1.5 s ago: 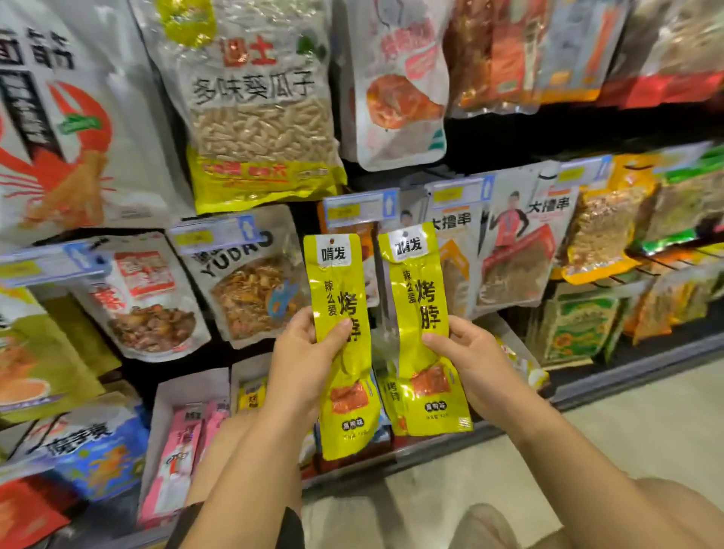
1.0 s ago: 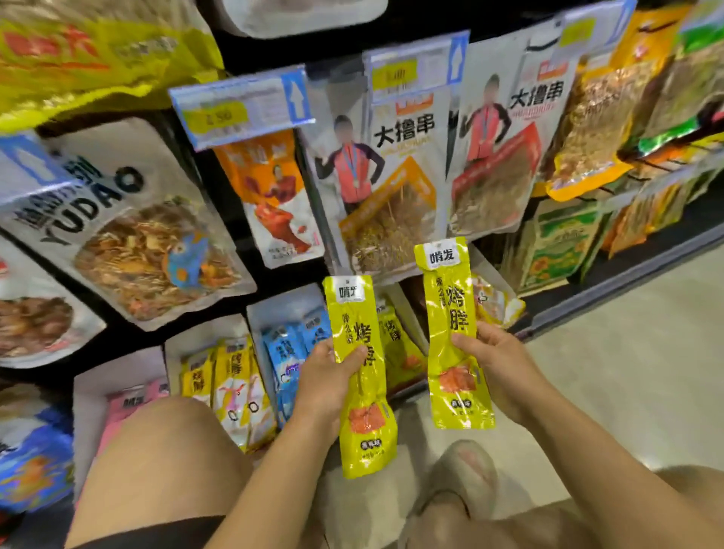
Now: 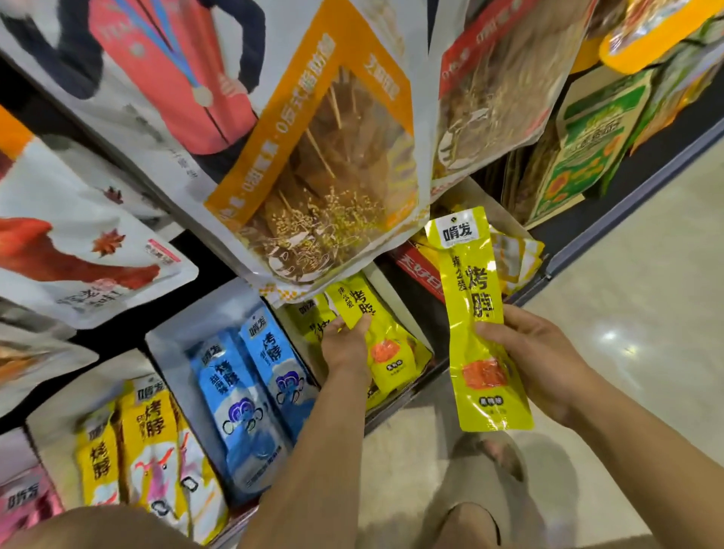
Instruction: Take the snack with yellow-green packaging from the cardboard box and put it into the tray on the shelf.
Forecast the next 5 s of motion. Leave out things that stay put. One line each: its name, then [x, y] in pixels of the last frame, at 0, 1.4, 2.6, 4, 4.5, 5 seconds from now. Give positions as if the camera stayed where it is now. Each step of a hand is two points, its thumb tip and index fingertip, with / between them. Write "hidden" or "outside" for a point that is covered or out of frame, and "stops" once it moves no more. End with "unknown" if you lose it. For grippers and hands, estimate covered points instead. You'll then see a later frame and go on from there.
yellow-green snack packet: [477, 319] [348, 340] [318, 379] hidden hidden hidden
left hand: [367, 316]/[348, 317] [303, 353]/[279, 326] [303, 400]/[269, 359] unknown
right hand: [476, 327]/[465, 314] [338, 332]/[351, 315] [351, 397]/[373, 350] unknown

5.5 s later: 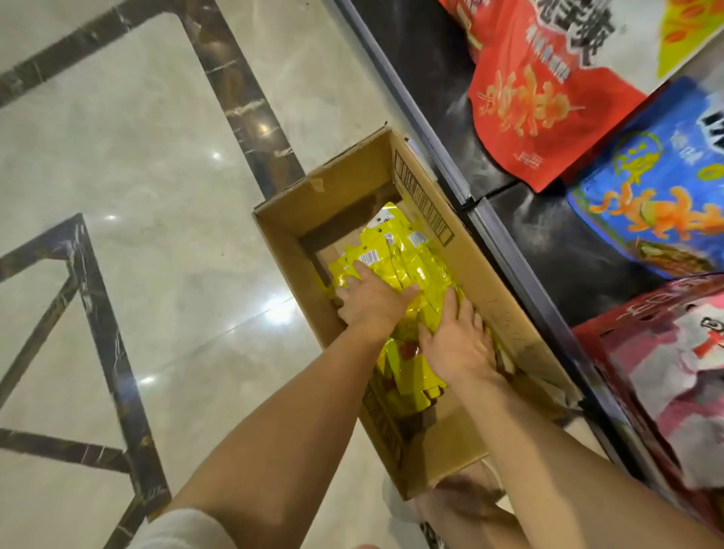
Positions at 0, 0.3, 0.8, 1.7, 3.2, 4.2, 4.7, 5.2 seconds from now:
yellow-green snack packet: hidden hidden [374, 322] outside hidden outside outside outside
yellow-green snack packet: hidden hidden [425, 310] [597, 340] hidden hidden hidden hidden
left hand: [418, 286]/[354, 262] [398, 293]/[351, 260] [386, 299]/[360, 263] [165, 320]/[146, 254] unknown
right hand: [421, 324]/[455, 285] [421, 329]/[456, 291] [435, 341]/[442, 300] [532, 452]/[518, 381] unknown

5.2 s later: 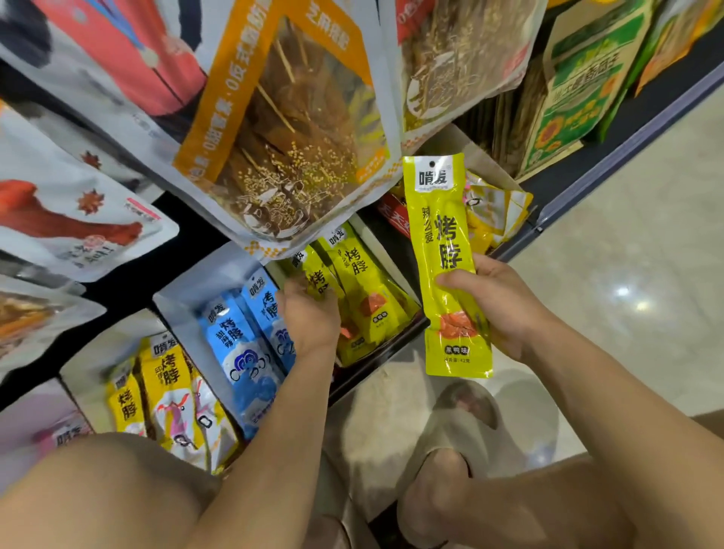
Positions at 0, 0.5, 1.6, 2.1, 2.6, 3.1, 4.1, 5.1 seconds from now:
yellow-green snack packet: [447, 266] [383, 307] [321, 306] [274, 381] hidden hidden hidden hidden
left hand: [331, 288]/[308, 279] [299, 304]/[275, 287] [301, 314]/[284, 301] [219, 376]/[194, 341] outside unknown
right hand: [436, 281]/[430, 261] [370, 312]/[366, 304] [335, 312]/[347, 284] [289, 389]/[298, 315] outside unknown

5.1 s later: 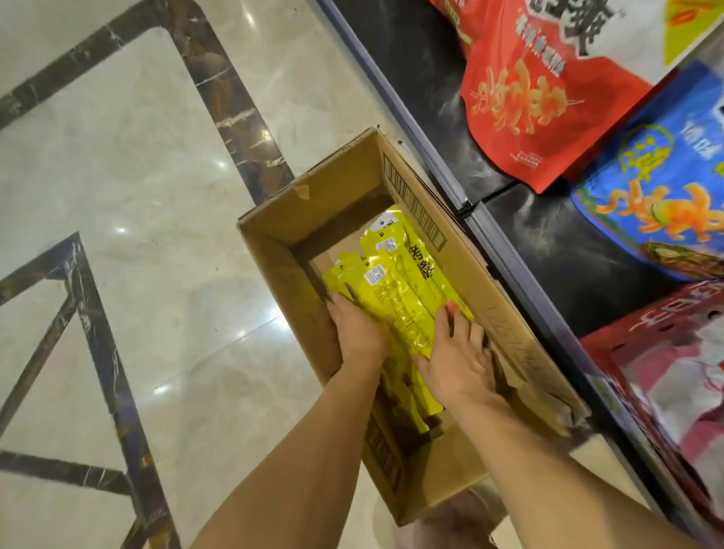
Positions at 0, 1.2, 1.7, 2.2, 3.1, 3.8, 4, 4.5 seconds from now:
yellow-green snack packet: [368, 328] [344, 398] hidden hidden hidden hidden outside outside
left hand: [395, 320]/[342, 296] [337, 309]/[320, 285] unknown
right hand: [412, 350]/[447, 300] [398, 339]/[439, 279] unknown

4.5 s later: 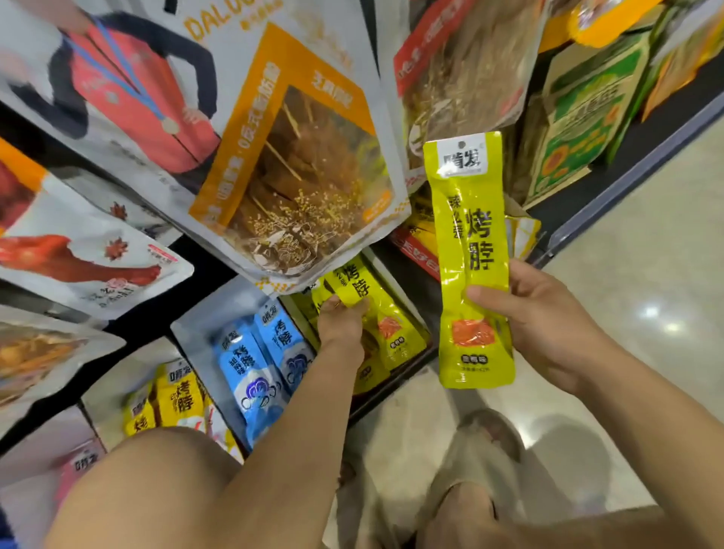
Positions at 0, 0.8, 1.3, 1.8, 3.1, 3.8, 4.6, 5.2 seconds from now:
yellow-green snack packet: [471, 260] [444, 297] [361, 327] [341, 331] [299, 489] hidden hidden hidden
left hand: [369, 297]/[345, 298] [329, 314]/[309, 314] [315, 350]/[298, 331] [316, 351]/[299, 331] [224, 510]/[175, 445] unknown
right hand: [471, 291]/[461, 267] [439, 315]/[433, 297] [344, 333]/[362, 330] [331, 335]/[350, 312] [290, 497]/[311, 400] unknown

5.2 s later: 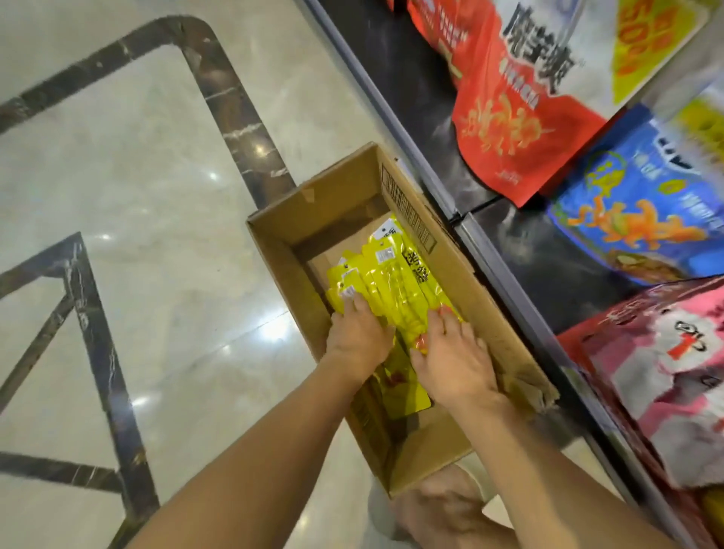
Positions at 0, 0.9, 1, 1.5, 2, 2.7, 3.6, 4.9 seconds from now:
yellow-green snack packet: hidden [371, 319] [365, 321] [298, 330] [12, 548] hidden hidden outside
yellow-green snack packet: [400, 297] [411, 317] [416, 317] [438, 288] hidden hidden hidden hidden
left hand: [392, 321]/[353, 288] [394, 324]/[359, 296] [378, 323]/[354, 301] [303, 309]/[288, 278] unknown
right hand: [412, 347]/[431, 307] [438, 347]/[435, 322] [435, 345]/[433, 327] [469, 309]/[451, 317] unknown

